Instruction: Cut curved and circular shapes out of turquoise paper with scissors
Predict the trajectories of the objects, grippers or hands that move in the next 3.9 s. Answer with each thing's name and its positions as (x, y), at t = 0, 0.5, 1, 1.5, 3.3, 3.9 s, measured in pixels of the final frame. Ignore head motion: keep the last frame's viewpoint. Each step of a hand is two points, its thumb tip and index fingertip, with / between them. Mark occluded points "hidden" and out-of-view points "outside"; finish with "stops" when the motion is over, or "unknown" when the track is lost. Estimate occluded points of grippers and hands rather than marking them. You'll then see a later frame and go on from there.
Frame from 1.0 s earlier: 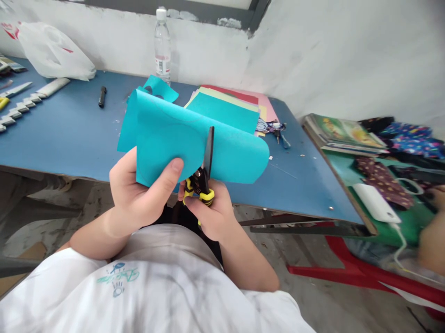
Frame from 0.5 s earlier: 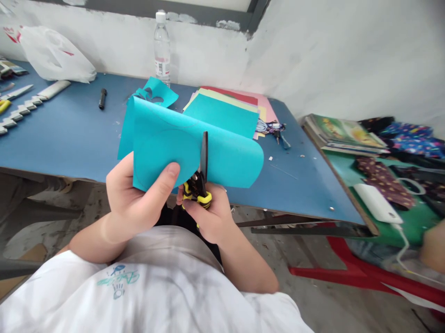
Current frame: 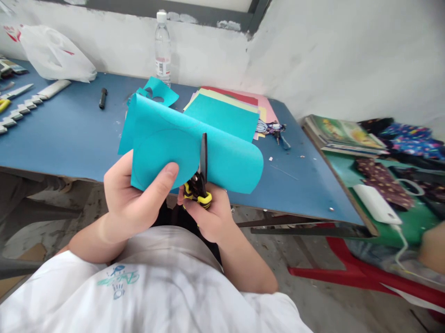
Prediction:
left hand: (186, 180)/(159, 187) (177, 175)/(148, 187) (176, 174)/(146, 186) (180, 177)/(146, 184) (180, 179)/(152, 173) (177, 179)/(134, 180)

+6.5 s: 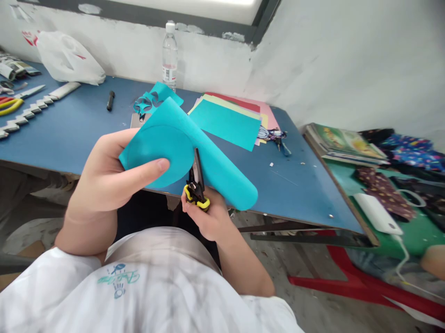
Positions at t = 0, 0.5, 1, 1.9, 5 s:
turquoise paper sheet with traced circle: (186, 151) (185, 149) (185, 148) (183, 150) (195, 151)
left hand: (179, 175)/(155, 171) (178, 174)/(155, 172) (169, 167)/(157, 162) (167, 147)/(139, 165) (158, 151)/(154, 157)
right hand: (181, 202)/(186, 206) (181, 205)/(183, 209) (181, 207)/(185, 211) (181, 204)/(184, 206) (175, 200)/(174, 191)

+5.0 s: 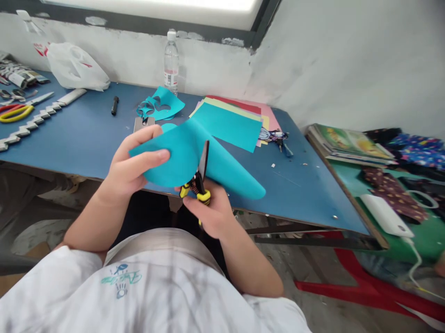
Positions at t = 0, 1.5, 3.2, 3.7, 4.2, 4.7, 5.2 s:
turquoise paper sheet with traced circle: (196, 154) (204, 117) stops
black and yellow scissors: (200, 179) (199, 130) stops
left hand: (161, 153)/(157, 159) (185, 116)/(176, 131) (194, 121)/(183, 123) (196, 124)/(186, 124) (197, 126)/(186, 123) (190, 118)/(186, 124) (185, 110)/(182, 124)
right hand: (177, 200)/(177, 192) (182, 145)/(183, 141) (182, 146)/(183, 142) (183, 145)/(184, 141) stops

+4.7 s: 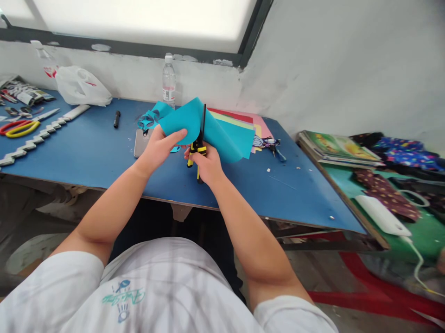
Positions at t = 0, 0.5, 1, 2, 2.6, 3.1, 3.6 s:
left hand: (190, 129)/(186, 134) (186, 122)/(183, 134) (186, 122)/(180, 135) (184, 121)/(182, 131) (182, 121)/(181, 133) (184, 120)/(174, 138) (185, 121)/(171, 139)

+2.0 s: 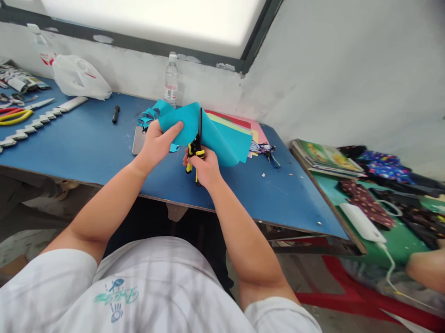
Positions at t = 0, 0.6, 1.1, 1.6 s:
left hand: (187, 121)/(183, 131) (186, 120)/(183, 132) (188, 119)/(175, 137) (189, 121)/(172, 138)

